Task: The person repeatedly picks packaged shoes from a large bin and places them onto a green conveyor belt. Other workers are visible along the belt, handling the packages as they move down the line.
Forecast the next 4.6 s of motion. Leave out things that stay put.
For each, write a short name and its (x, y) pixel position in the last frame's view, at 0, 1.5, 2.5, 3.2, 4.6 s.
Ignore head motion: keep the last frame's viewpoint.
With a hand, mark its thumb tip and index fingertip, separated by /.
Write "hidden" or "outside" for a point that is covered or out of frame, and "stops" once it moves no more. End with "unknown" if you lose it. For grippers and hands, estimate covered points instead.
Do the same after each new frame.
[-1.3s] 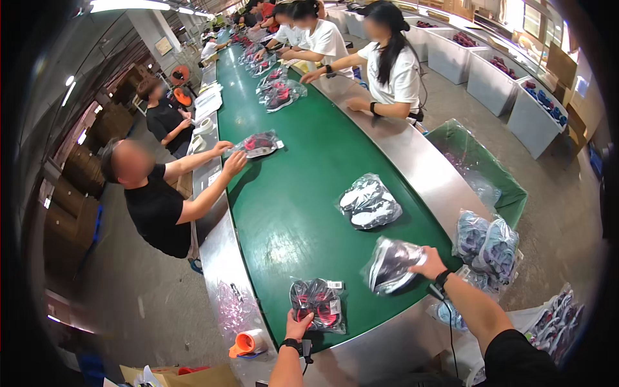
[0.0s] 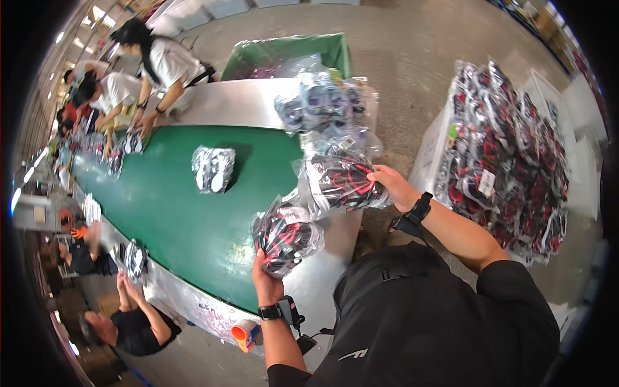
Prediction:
bagged pair of black and red shoes: (287, 237) (527, 195) (528, 200) stops
bagged pair of black and red shoes: (343, 182) (541, 219) (548, 222) stops
bagged pair of black and red shoes: (213, 168) (213, 168) (213, 168) (213, 168) (276, 201)
left hand: (260, 251)/(270, 243) (508, 204)/(506, 177) (417, 228)/(412, 221) (293, 225)/(286, 224) (283, 221)/(265, 223)
right hand: (369, 175)/(362, 173) (531, 233)/(542, 235) (468, 282)/(467, 281) (457, 244)/(456, 243) (456, 234)/(455, 230)

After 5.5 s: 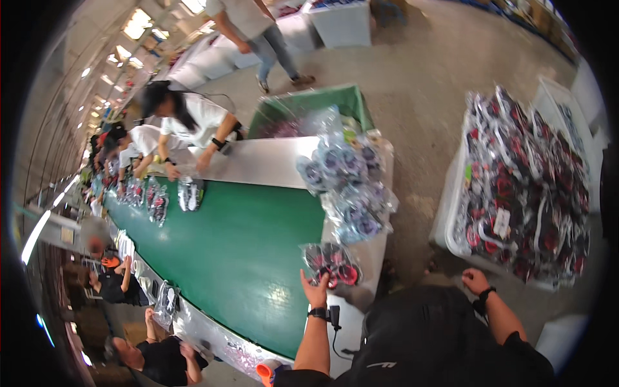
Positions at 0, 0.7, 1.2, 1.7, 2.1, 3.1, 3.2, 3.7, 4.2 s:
bagged pair of black and red shoes: (331, 264) (405, 272) (516, 230) (521, 211) stops
left hand: (327, 275)/(301, 271) (373, 272)/(381, 270) (498, 232)/(491, 210) (489, 229)/(485, 211) (414, 257)/(409, 251) (316, 286)/(313, 284) (305, 280)/(301, 279) (248, 256)/(249, 261) (228, 261)/(224, 268)
right hand: (462, 278)/(463, 275) (465, 270)/(462, 259) (521, 252)/(517, 236) (520, 241)/(528, 225) (526, 258)/(526, 250) (475, 272)/(474, 272) (469, 268)/(468, 266) (459, 266)/(461, 261) (450, 263)/(453, 258)

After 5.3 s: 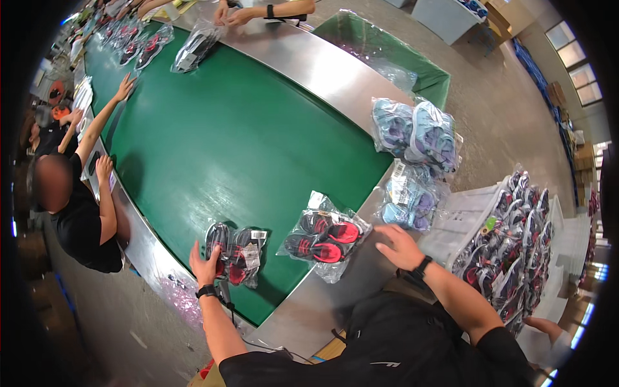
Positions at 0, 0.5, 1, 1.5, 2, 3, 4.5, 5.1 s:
bagged pair of black and red shoes: (324, 237) (333, 238) (380, 255) (482, 279) (546, 306) (551, 277) stops
bagged pair of black and red shoes: (235, 253) (284, 255) (331, 256) (437, 246) (498, 264) (501, 268) (519, 338) (516, 335)
left hand: (217, 248)/(195, 242) (273, 269)/(266, 260) (296, 264)/(305, 257) (408, 239)/(410, 233) (490, 254)/(487, 254) (500, 274)/(496, 278) (528, 278)/(525, 270) (559, 315)/(560, 306)
right hand: (380, 247)/(379, 230) (344, 238)/(357, 228) (393, 250)/(395, 240) (483, 287)/(486, 277) (547, 318)/(545, 313) (546, 281)/(541, 281) (506, 344)/(498, 346) (488, 351)/(483, 350)

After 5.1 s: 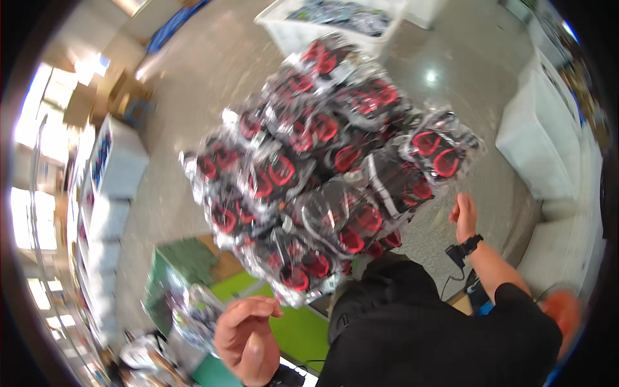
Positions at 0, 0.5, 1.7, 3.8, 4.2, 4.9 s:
right hand: (460, 195)/(455, 202) (416, 243)/(417, 244) (353, 286)/(358, 282) (350, 320)/(357, 310) (354, 320)/(361, 307) (331, 320)/(336, 310)

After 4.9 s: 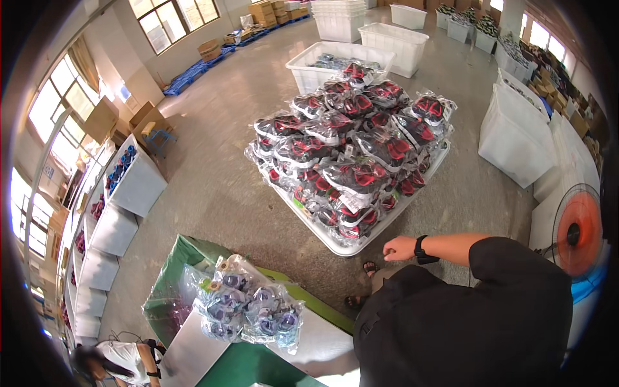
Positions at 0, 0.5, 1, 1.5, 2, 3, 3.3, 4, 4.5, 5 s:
bagged pair of black and red shoes: hidden (323, 323) (384, 197) (421, 104) (436, 87) (406, 76) (401, 92) stops
left hand: outside (319, 361)/(311, 362) (361, 253)/(352, 232) (385, 144)/(378, 147) (408, 111)/(398, 120) (382, 85)/(381, 88) (382, 99)/(379, 101) (372, 131)/(365, 125) (323, 297)/(316, 299) (300, 375)/(297, 377)
right hand: (386, 261)/(387, 255) (337, 279)/(331, 282) (362, 209)/(351, 197) (422, 124)/(411, 103) (430, 111)/(426, 94) (452, 152)/(449, 142) (454, 162)/(451, 155) (446, 189)/(446, 188) (445, 215)/(449, 214) (404, 227)/(403, 227)

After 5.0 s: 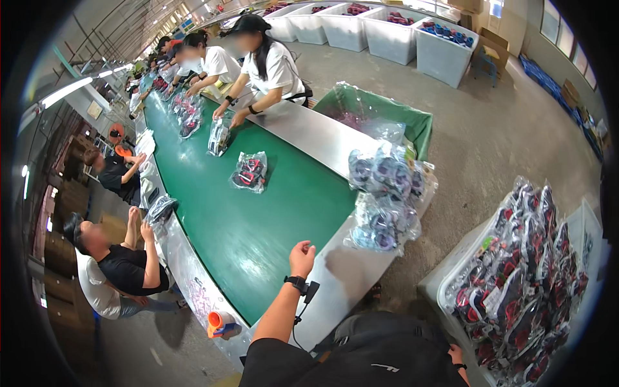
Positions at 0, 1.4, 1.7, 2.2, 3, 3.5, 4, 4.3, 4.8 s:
bagged black and red shoes with green tag: (251, 171) (285, 182) (292, 201) (380, 220) hidden hidden hidden (580, 313) (577, 314)
left hand: (313, 246)/(309, 243) (287, 201)/(274, 199) (291, 216)/(293, 215) (338, 228)/(355, 234) (494, 256)/(493, 268) (428, 257)/(428, 253) (402, 274)/(400, 270) (403, 271)/(399, 271) (416, 267)/(409, 265)
right hand: (447, 346)/(447, 346) (447, 339)/(449, 337) (440, 323)/(443, 321) (440, 294)/(453, 270) (541, 322)/(561, 303) unknown

